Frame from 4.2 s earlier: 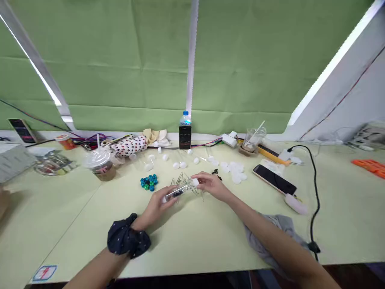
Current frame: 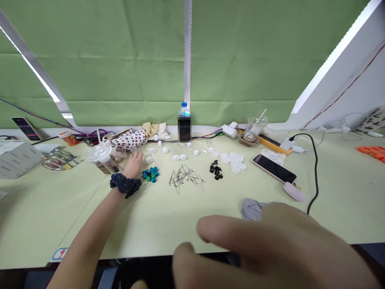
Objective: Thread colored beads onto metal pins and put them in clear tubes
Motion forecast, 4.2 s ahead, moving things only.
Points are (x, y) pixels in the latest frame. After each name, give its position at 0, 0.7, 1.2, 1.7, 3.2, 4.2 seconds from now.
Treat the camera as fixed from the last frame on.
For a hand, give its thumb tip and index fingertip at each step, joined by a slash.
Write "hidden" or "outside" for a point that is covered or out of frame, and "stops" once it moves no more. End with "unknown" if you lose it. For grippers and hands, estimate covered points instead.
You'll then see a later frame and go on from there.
shiny blue bead: hidden hidden hidden (157, 170) (176, 179) (175, 180)
left hand: (139, 161)/(144, 156) (151, 166)/(151, 165) (156, 182)/(154, 178) (159, 171)/(159, 170) (179, 184)/(178, 178) (176, 176)/(179, 177)

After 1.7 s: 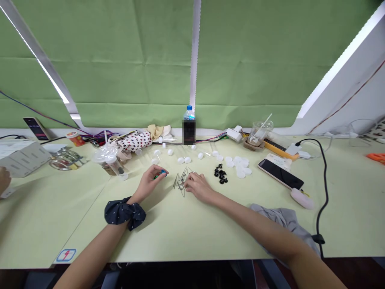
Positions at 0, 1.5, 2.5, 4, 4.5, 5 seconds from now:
shiny blue bead: (162, 172) (181, 182) (181, 183) (176, 178) stops
thin metal pin: hidden (190, 177) (187, 180) (174, 168) stops
left hand: (165, 174)/(164, 172) (185, 187)/(183, 181) (182, 179)/(185, 180) (175, 175)/(178, 175) stops
right hand: (187, 189)/(186, 187) (193, 174)/(195, 177) (195, 170)/(194, 172) (209, 181)/(208, 184) (212, 184)/(207, 179) (211, 180)/(206, 176)

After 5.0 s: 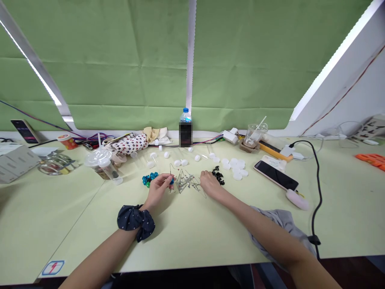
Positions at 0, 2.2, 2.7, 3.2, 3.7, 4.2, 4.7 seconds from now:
thin metal pin: (170, 171) (171, 171) (172, 171) (178, 175) stops
left hand: (172, 178)/(174, 178) (172, 178)/(175, 179) (172, 178)/(176, 176) (178, 188)/(181, 180) stops

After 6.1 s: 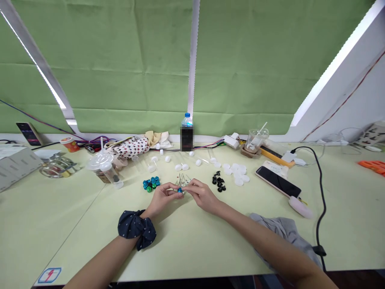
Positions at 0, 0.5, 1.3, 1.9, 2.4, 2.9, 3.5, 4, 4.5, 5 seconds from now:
right hand: (190, 191)/(181, 189) (190, 191)/(180, 189) (189, 191)/(185, 192) stops

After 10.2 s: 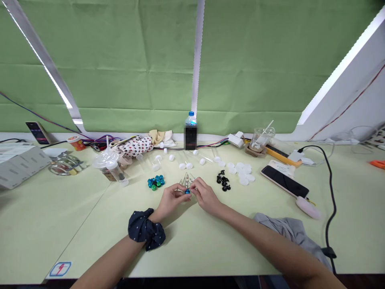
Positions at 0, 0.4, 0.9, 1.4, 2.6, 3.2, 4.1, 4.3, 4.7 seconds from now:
shiny blue bead: (187, 191) (187, 190) (185, 189) (184, 188) (185, 191) (181, 187) (177, 182) stops
thin metal pin: (187, 184) (187, 183) (185, 181) (184, 180) (185, 183) (181, 180) (173, 178) stops
left hand: (190, 196)/(187, 192) (190, 195)/(186, 192) (188, 192)/(184, 191) (187, 192)/(183, 189) (188, 194)/(184, 192) (185, 188)/(182, 187) (176, 181)/(175, 180) stops
right hand: (193, 189)/(190, 192) (193, 189)/(189, 192) (194, 191)/(190, 189) (200, 190)/(191, 188) (200, 192)/(191, 190) (197, 189)/(193, 191) (197, 190)/(199, 194) (211, 177)/(211, 178) (222, 180)/(220, 182)

